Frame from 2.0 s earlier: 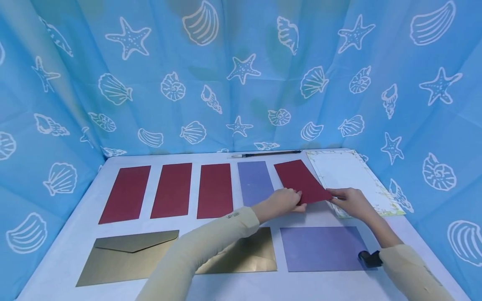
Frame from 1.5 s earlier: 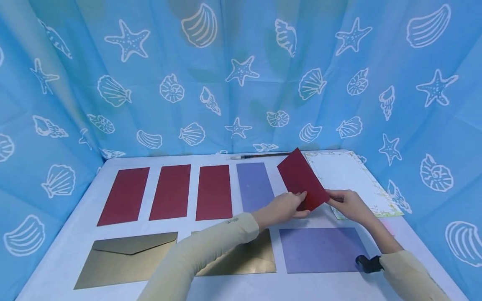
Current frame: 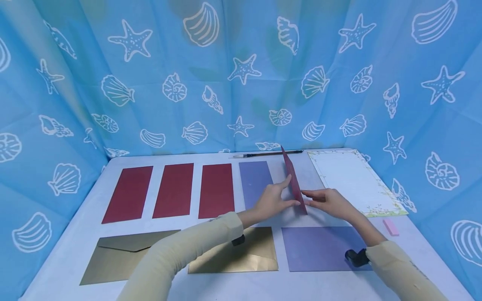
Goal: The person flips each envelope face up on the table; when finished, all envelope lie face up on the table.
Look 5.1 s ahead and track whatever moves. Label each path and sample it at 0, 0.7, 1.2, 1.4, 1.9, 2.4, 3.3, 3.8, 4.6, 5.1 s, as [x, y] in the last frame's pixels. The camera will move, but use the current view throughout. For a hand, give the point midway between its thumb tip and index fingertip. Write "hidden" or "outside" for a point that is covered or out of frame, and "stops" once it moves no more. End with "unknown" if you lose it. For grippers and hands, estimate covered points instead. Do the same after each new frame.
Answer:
left hand: [297, 187] [292, 193] [294, 199] [296, 199] [295, 201] [297, 207] [292, 206] [282, 207] [263, 204] [260, 203]
right hand: [305, 196] [308, 200] [315, 201] [317, 200] [317, 200] [317, 203] [314, 202] [306, 197] [287, 196] [277, 203]

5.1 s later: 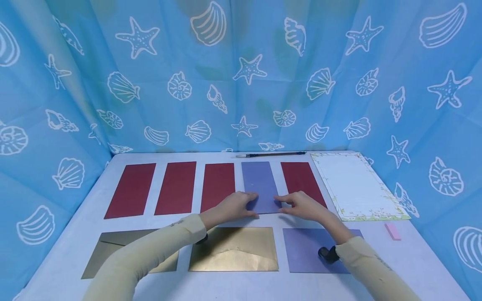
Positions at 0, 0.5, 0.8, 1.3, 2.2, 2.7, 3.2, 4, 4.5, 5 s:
left hand: [262, 203] [261, 206] [260, 206] [263, 198] [275, 199] [277, 194] [266, 189] [255, 193] [254, 195] [256, 200]
right hand: [279, 203] [279, 204] [283, 198] [291, 193] [283, 191] [278, 187] [268, 192] [269, 204] [273, 203] [279, 203]

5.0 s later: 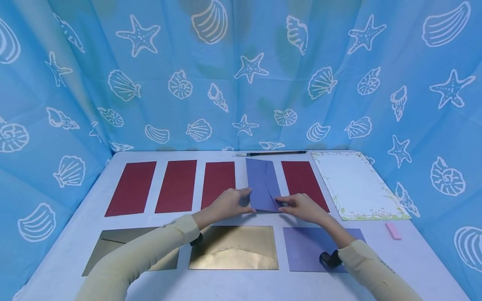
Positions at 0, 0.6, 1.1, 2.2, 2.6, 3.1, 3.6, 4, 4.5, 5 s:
left hand: [257, 199] [254, 202] [257, 215] [241, 213] [229, 213] [219, 207] [218, 204] [218, 204] [219, 205] [220, 201]
right hand: [279, 202] [282, 202] [281, 210] [270, 204] [255, 200] [239, 201] [235, 207] [235, 208] [241, 202] [246, 196]

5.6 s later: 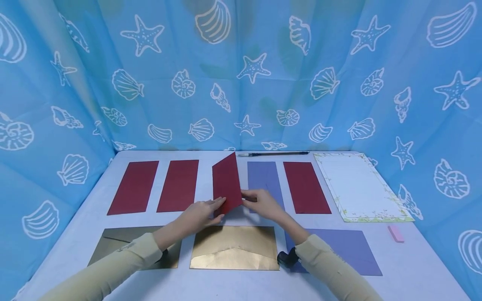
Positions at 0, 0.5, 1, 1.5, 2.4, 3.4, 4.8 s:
red envelope: [227, 183] [226, 181] [224, 181] [217, 179] [217, 182] [223, 185] [223, 186]
left hand: [230, 206] [235, 195] [230, 192] [219, 187] [212, 195] [215, 201] [217, 212]
right hand: [243, 194] [238, 191] [230, 190] [227, 195] [229, 203] [237, 203] [238, 209]

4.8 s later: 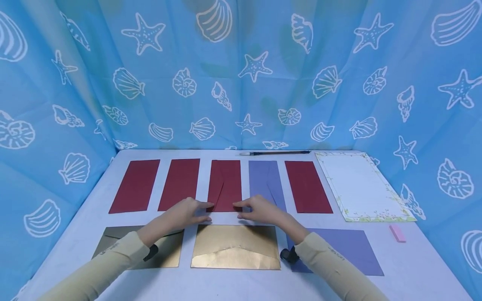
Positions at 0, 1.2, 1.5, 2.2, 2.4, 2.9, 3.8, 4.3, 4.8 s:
left hand: [218, 212] [179, 205] [178, 201] [180, 201] [179, 201] [179, 203] [182, 205] [191, 200] [194, 193]
right hand: [239, 209] [213, 197] [205, 195] [192, 202] [193, 204] [194, 205] [200, 194] [199, 191] [195, 187]

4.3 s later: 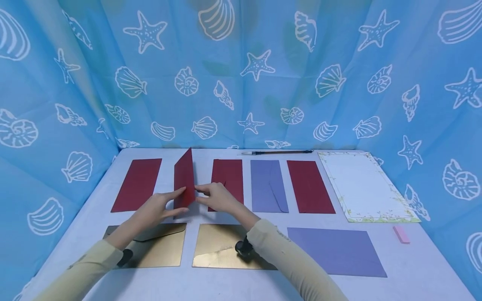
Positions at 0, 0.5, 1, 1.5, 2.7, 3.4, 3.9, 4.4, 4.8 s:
left hand: [192, 199] [196, 192] [187, 190] [180, 190] [174, 196] [177, 198] [179, 208] [179, 209] [172, 207]
right hand: [201, 191] [196, 187] [190, 191] [193, 200] [196, 204] [196, 205] [198, 208] stops

